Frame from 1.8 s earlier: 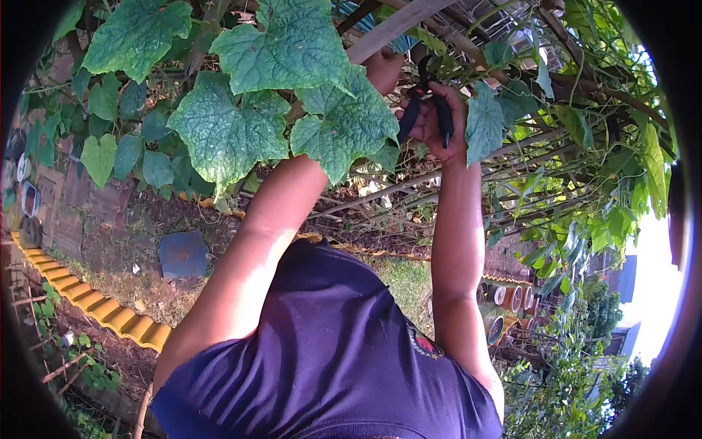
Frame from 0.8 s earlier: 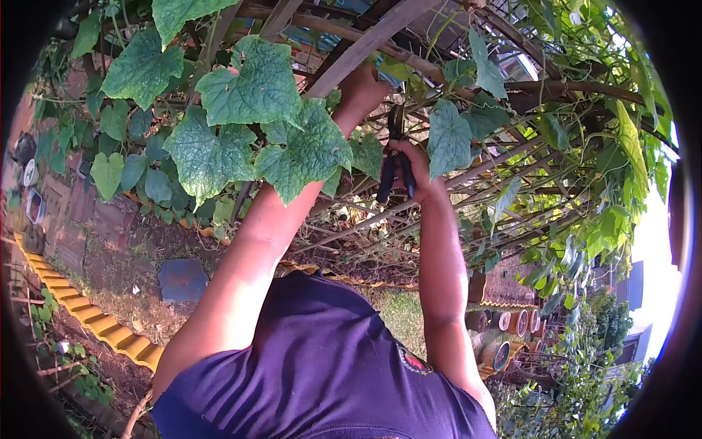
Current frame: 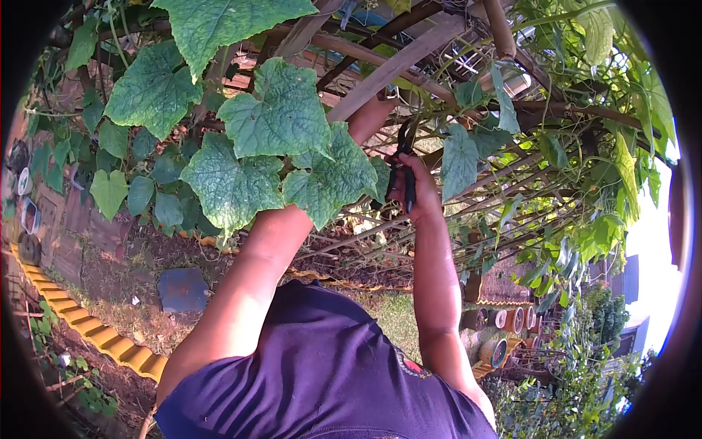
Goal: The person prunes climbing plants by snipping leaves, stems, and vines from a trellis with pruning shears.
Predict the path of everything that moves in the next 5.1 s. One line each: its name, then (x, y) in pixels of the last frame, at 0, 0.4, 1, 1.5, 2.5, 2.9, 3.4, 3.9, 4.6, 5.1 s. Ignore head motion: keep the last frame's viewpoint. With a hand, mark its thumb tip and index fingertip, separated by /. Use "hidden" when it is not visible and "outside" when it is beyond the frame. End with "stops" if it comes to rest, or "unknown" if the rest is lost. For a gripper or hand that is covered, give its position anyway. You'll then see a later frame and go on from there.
black pruning shears: (403, 160) (411, 166) (418, 161) (421, 158) (420, 161) (419, 158) stops
left hand: (400, 102)/(384, 98) (396, 100)/(382, 97) (393, 106)/(381, 102) (394, 107)/(384, 103) (385, 102)/(378, 100) (387, 102)/(382, 102) (390, 103)/(382, 101) (390, 92)/(385, 91) (398, 104)/(402, 108) (402, 96)/(399, 102)
right hand: (403, 154)/(394, 161) (405, 159)/(401, 164) (409, 163)/(407, 169) (412, 162)/(415, 168) (410, 167)/(418, 162) (408, 166)/(416, 160) (406, 162)/(414, 156) (406, 164)/(415, 155) (406, 166)/(411, 158) (412, 167)/(421, 163)

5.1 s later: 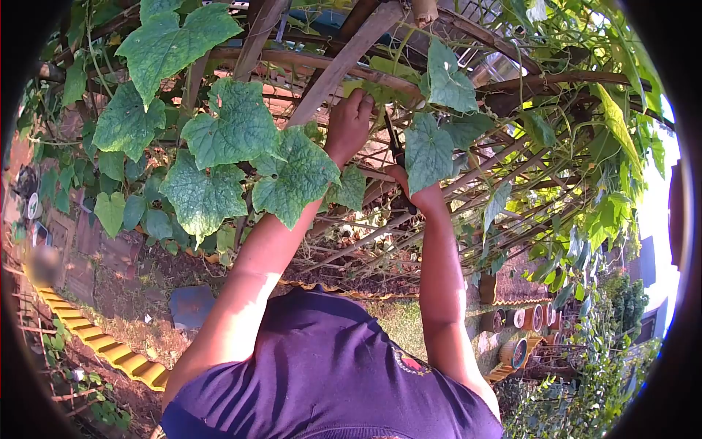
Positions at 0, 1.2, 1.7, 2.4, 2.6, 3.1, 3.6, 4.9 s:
black pruning shears: (397, 154) (402, 182) (404, 169) (394, 149) (394, 147) (393, 166) (393, 200) (378, 189)
vine shoot with pale green leaves: (378, 92) (375, 92) (385, 91) (385, 96) (384, 96) (359, 110) (358, 109) (365, 158)
left hand: (369, 97)/(369, 103) (363, 102)/(356, 104) (369, 103)/(360, 110) (370, 106)/(362, 112) (370, 107)/(363, 112) (343, 112)/(346, 114) (313, 114)/(321, 124) (322, 153)/(326, 183)
right hand: (390, 167)/(400, 162) (397, 160)/(399, 158) (394, 161)/(408, 142) (382, 164)/(397, 149) (383, 159)/(398, 143) (386, 177)/(395, 167) (388, 210)/(386, 205) (371, 190)/(366, 197)

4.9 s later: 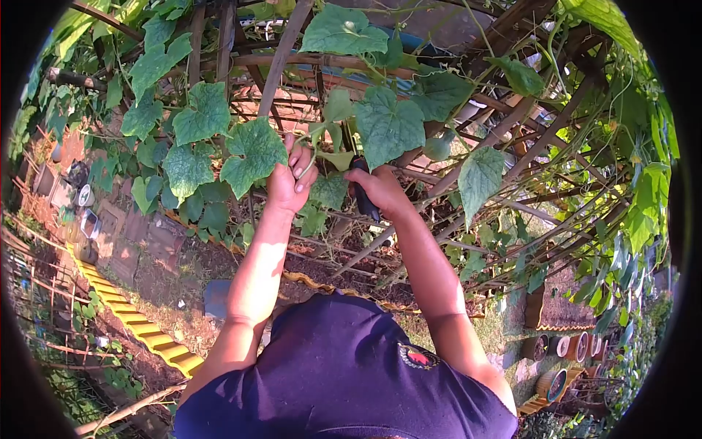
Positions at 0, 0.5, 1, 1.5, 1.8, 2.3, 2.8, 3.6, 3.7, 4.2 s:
black pruning shears: (360, 173) (381, 200) (387, 193) (392, 274) (398, 282) (395, 287) (347, 250) (324, 214) (323, 211) (316, 204)
vine shoot with pale green leaves: (329, 137) (335, 182) (323, 284) (296, 219) hidden hidden hidden hidden hidden hidden
bunch of green leaves with stalks: hidden hidden (295, 196) (295, 196) (295, 196) (295, 196) (295, 196) (281, 215) stops
left hand: (285, 134)/(291, 162) (294, 175)/(289, 196) (294, 248)/(284, 264) (283, 207)/(285, 217) (282, 174)/(288, 172) (315, 259)/(318, 248) (299, 233)/(306, 204) (284, 242)/(281, 220) stops
right hand: (348, 173)/(350, 182) (363, 174)/(362, 166) (378, 197)/(377, 189) (388, 279)/(386, 281) (392, 287)/(391, 287) (390, 289)/(388, 289) (343, 261)/(340, 258) (320, 227)/(334, 222) (321, 225)/(338, 220) (315, 215)/(324, 203)

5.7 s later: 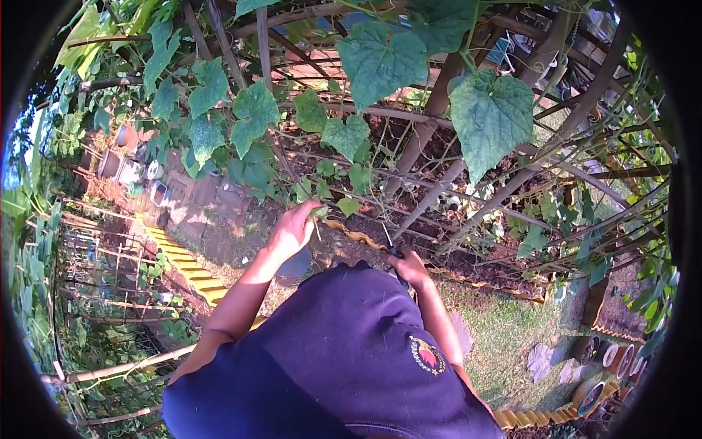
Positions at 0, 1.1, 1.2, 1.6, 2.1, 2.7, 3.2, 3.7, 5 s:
black pruning shears: (395, 252) (401, 256) (396, 255) (389, 248) (311, 216) (273, 171) (277, 161) (306, 204) (279, 163)
bunch of green leaves with stalks: (318, 213) (318, 231) (312, 231) (271, 211) (219, 184) (218, 188) (200, 171) (223, 199) (228, 164)
left hand: (312, 220)/(317, 209) (328, 239)/(322, 222) (320, 238)/(313, 224) (251, 208)/(245, 181) (217, 193)/(200, 164) (221, 197)/(205, 171) (213, 203)/(197, 175) (228, 202)/(214, 200) (222, 146)/(217, 141)
right hand: (387, 259)/(397, 253) (395, 264)/(400, 269) (391, 265)/(396, 269) (385, 258)/(388, 259) (310, 226)/(314, 225) (259, 164)/(267, 166) (267, 170)/(280, 168) (299, 213)/(307, 213) (281, 162)/(267, 167)

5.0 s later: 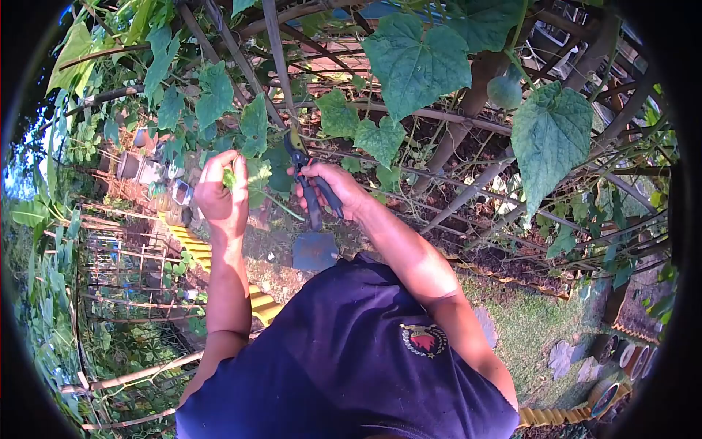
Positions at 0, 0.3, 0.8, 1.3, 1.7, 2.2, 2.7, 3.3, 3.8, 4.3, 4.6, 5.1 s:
black pruning shears: (304, 170) (308, 174) (309, 208) (271, 160) (249, 138) (254, 141) (235, 139) (225, 130) (254, 165) (406, 245) (435, 262) (471, 298)
bunch of green leaves with stalks: (248, 178) (240, 168) (202, 195) (210, 177) (205, 182) (194, 191) (182, 163) (179, 156) (164, 184) (301, 232) (359, 182) hidden
left hand: (240, 159)/(234, 154) (226, 165)/(219, 164) (200, 195)/(193, 204) (199, 157)/(198, 116) (194, 162)/(191, 122) (177, 174)/(171, 144) (182, 151)/(156, 136) (171, 135)/(165, 129) (152, 184)/(148, 182) (293, 230)/(289, 226) (353, 170)/(352, 166) (356, 127)/(355, 125)
right hand: (306, 170)/(291, 175) (307, 179)/(296, 176) (307, 216)/(298, 210) (273, 163)/(260, 169) (257, 130)/(236, 149) (261, 139)/(242, 151) (226, 143)/(232, 148) (217, 130)/(224, 137) (245, 176)/(247, 166) (398, 250)/(400, 251) (429, 266)/(430, 268) (469, 294)/(465, 294)

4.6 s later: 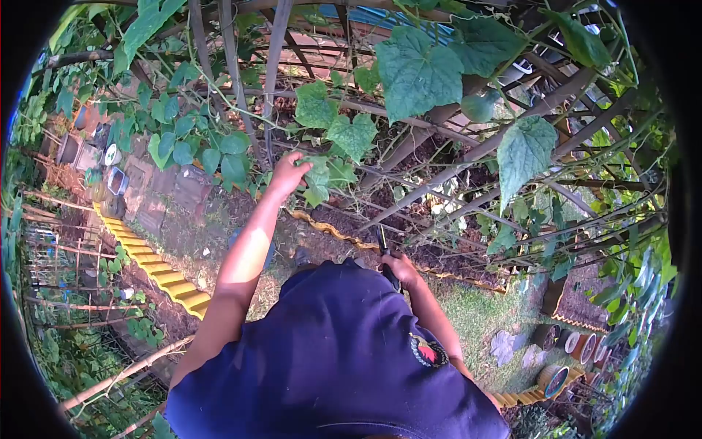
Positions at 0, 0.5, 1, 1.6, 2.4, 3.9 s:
black pruning shears: (386, 256) (420, 289) (408, 267) (413, 314) (380, 347) (435, 350)
left hand: (310, 164)/(308, 159) (310, 122)/(309, 119) (283, 267)/(281, 268) (294, 263)/(295, 254) (280, 255)/(281, 248) (520, 223)/(530, 196)
right hand: (380, 259)/(380, 261) (418, 285)/(413, 285) (402, 266)/(398, 269) (413, 303)/(408, 312) (378, 340)/(377, 348) (436, 343)/(431, 347)

